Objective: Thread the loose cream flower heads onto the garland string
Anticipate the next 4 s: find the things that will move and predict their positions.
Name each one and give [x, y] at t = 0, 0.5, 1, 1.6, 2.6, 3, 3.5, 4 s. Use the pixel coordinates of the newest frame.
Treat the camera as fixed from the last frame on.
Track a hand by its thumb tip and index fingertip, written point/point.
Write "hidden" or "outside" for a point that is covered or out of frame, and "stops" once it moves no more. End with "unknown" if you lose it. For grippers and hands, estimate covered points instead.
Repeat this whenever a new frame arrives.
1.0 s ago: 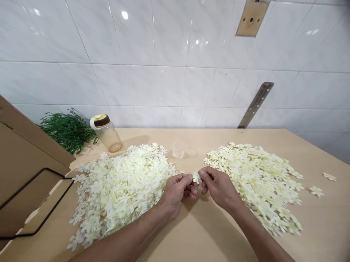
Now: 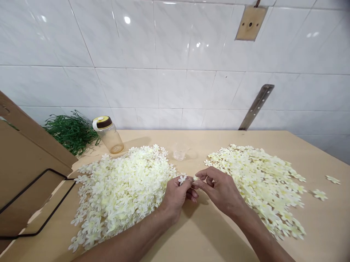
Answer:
small stack of cream flower heads: [195, 178] [196, 179] [196, 180] [196, 180] [197, 183] [197, 179] [198, 177] [204, 173]
right hand: [197, 180]/[198, 179] [200, 176]/[199, 183] [200, 178]/[199, 186] [201, 176]/[200, 186] [202, 179]/[203, 188] [203, 180]/[201, 187] [202, 176]/[201, 182] [205, 174]/[207, 181]

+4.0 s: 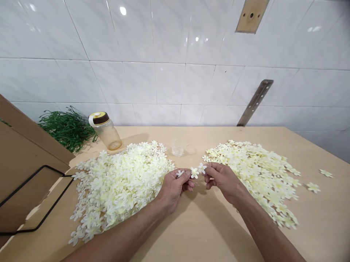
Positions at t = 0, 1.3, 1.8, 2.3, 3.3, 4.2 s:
small stack of cream flower heads: [202, 168] [200, 169] [192, 175] [195, 175] [193, 177] [194, 173]
left hand: [193, 170]/[193, 175] [192, 172]/[193, 166] [193, 172]/[193, 179] [194, 172]/[196, 180] [194, 171]/[192, 181] [195, 175]/[193, 178]
right hand: [204, 169]/[205, 176] [204, 164]/[206, 174] [197, 172]/[198, 172] [199, 174]/[195, 177] [198, 176]/[195, 182] [199, 174]/[197, 179]

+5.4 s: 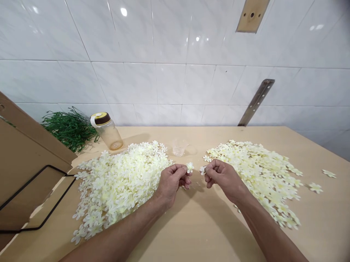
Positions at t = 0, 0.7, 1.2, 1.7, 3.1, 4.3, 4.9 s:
right hand: [204, 170]/[209, 174] [195, 174]/[195, 172] [199, 173]/[196, 178] [197, 172]/[197, 176] [197, 176]/[199, 182] [201, 169]/[204, 180] [204, 165]/[206, 179]

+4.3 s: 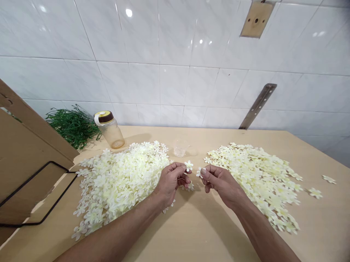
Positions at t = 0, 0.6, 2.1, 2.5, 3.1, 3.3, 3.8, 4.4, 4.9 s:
small stack of cream flower heads: [189, 166] [187, 164] [181, 160] [179, 160] [182, 162] [186, 164] [193, 176] [201, 176] [203, 171]
left hand: [188, 167]/[187, 170] [186, 166]/[185, 168] [180, 161]/[180, 164] [178, 161]/[178, 166] [182, 160]/[181, 166] [186, 164]/[184, 169] [191, 175]/[190, 179] [197, 173]/[195, 178] [203, 184]/[203, 191]
right hand: [202, 170]/[205, 181] [205, 166]/[206, 180] [185, 151]/[182, 145] [178, 156]/[183, 156] [190, 134]/[191, 139] [196, 149]/[193, 155] [194, 175]/[194, 181] [202, 175]/[203, 182] [205, 167]/[208, 181]

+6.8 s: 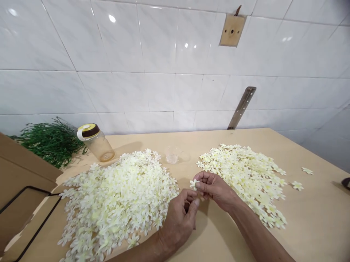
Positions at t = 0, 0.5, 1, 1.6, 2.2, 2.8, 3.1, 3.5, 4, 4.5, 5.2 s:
small stack of cream flower heads: [194, 184] [190, 188] [189, 191] [192, 182] [190, 184] [186, 183] [186, 186] [189, 189] [188, 183] [188, 186] [181, 177]
left hand: [199, 200]/[200, 201] [189, 187]/[189, 191] [185, 184]/[185, 189] [181, 181]/[184, 186] [181, 181]/[185, 185] [185, 182]/[185, 187] [185, 183]/[185, 190] [182, 181]/[182, 189] [184, 181]/[185, 188] [185, 183]/[186, 190] [179, 177]/[180, 184]
right hand: [196, 185]/[195, 183] [192, 189]/[190, 185] [190, 187]/[195, 197] [194, 177]/[197, 190] [192, 180]/[195, 193] [189, 184]/[191, 195] [188, 184]/[186, 189] [188, 185]/[193, 195] [191, 181]/[192, 191] [190, 183]/[194, 197] [194, 177]/[194, 189]

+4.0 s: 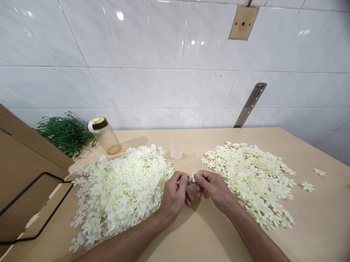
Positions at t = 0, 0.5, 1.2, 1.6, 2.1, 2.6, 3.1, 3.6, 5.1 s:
small stack of cream flower heads: [192, 177] [192, 179] [186, 171] [188, 172] [191, 175] [192, 179] [192, 179] [185, 172] [189, 177]
left hand: [188, 175]/[189, 182] [190, 176]/[190, 184] [184, 170]/[184, 177] [185, 171]/[185, 177] [188, 174]/[187, 180] [188, 176]/[187, 183] [190, 174]/[190, 183] [183, 169]/[183, 177] [188, 174]/[187, 180]
right hand: [195, 174]/[196, 185] [194, 176]/[198, 190] [198, 171]/[198, 183] [193, 178]/[192, 186] [195, 175]/[192, 184] [193, 178]/[196, 186] [193, 178]/[197, 188] [198, 172]/[199, 184] [192, 177]/[189, 181]

